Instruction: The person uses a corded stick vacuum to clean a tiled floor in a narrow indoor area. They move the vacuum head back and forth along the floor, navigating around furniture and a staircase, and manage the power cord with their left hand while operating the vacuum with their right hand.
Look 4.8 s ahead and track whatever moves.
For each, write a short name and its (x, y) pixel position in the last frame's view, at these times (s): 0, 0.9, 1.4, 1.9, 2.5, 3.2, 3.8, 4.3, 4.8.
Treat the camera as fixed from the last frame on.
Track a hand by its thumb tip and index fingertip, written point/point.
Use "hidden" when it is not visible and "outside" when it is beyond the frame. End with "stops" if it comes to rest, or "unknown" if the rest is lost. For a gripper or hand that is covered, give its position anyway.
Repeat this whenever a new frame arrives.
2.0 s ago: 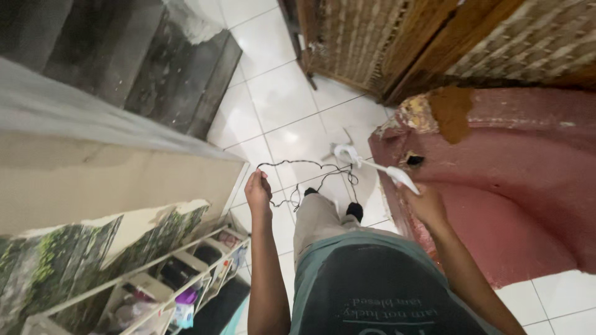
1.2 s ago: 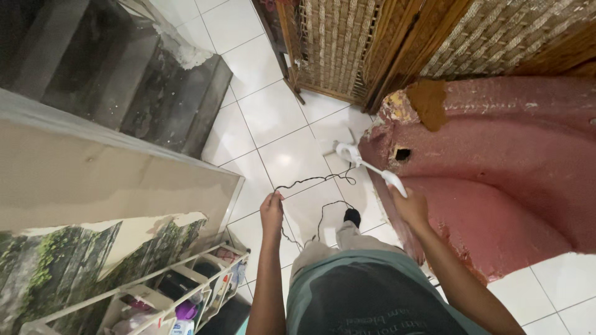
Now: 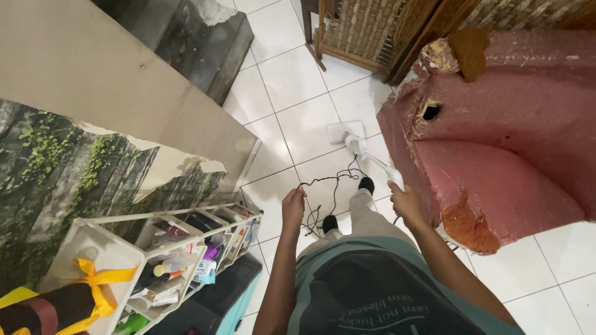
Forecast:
white stick vacuum: (360, 151) (362, 85) (385, 94) (366, 83) (327, 40) outside outside outside (275, 36)
thin black vacuum power cord: (321, 179) (333, 129) (340, 119) (341, 103) (305, 72) (253, 30) (266, 45) (274, 62) (301, 92)
left hand: (301, 188)/(305, 197) (318, 155)/(323, 164) (308, 132)/(315, 139) (316, 120)/(323, 127) (286, 94)/(294, 101) (250, 59)/(259, 67) (256, 78)/(266, 79) (293, 95)/(299, 91) (311, 120)/(319, 113)
right hand: (389, 183)/(390, 193) (387, 127)/(393, 135) (427, 113)/(435, 130) (411, 98)/(415, 111) (374, 49)/(383, 65) (317, 18)/(327, 32) outside outside outside

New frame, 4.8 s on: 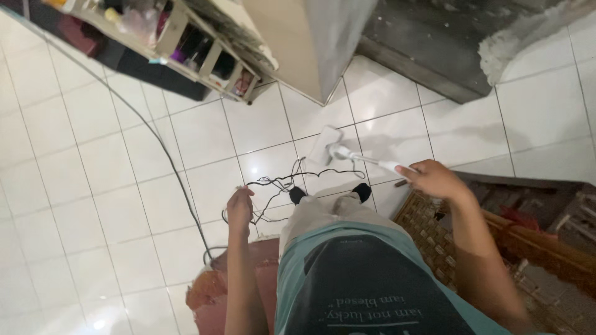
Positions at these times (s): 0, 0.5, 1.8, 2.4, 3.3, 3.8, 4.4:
white stick vacuum: (352, 155) (261, 159) (160, 153) (143, 164) (113, 207) (73, 233) (68, 259)
thin black vacuum power cord: (284, 178) (236, 197) (162, 216) (164, 213) (153, 243) (122, 256) (92, 286)
left hand: (244, 187)/(252, 196) (214, 212)/(226, 219) (161, 245)/(169, 241) (167, 233)/(174, 228) (165, 257)/(169, 250) (137, 270)/(140, 265) (104, 296)/(108, 289)
right hand: (397, 169)/(407, 188) (313, 160)/(334, 171) (192, 122)/(211, 118) (168, 133)/(184, 126) (135, 167)/(149, 162) (80, 195)/(96, 187) (47, 218)/(59, 205)

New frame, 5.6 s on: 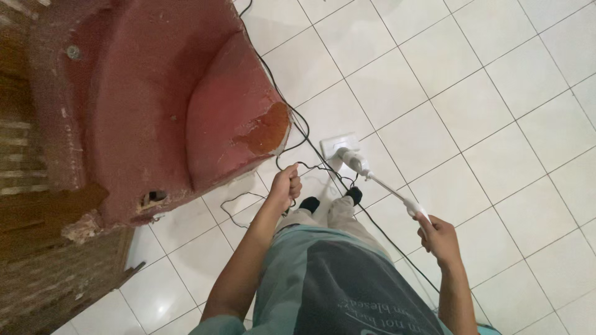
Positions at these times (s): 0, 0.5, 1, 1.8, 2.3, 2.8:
white stick vacuum: (361, 168) (358, 119) (392, 128) (335, 50) outside (301, 29)
thin black vacuum power cord: (312, 167) (323, 152) (343, 139) (312, 53) (266, 14) (278, 47)
left hand: (295, 164)/(289, 177) (306, 156)/(309, 169) (319, 146)/(324, 155) (297, 67)/(307, 74) (261, 48)/(273, 59) (257, 72)/(262, 91)
right hand: (418, 213)/(414, 221) (396, 173)/(395, 184) (426, 155)/(423, 167) (391, 71)/(397, 86) (327, 16)/(333, 34) (354, 65)/(357, 83)

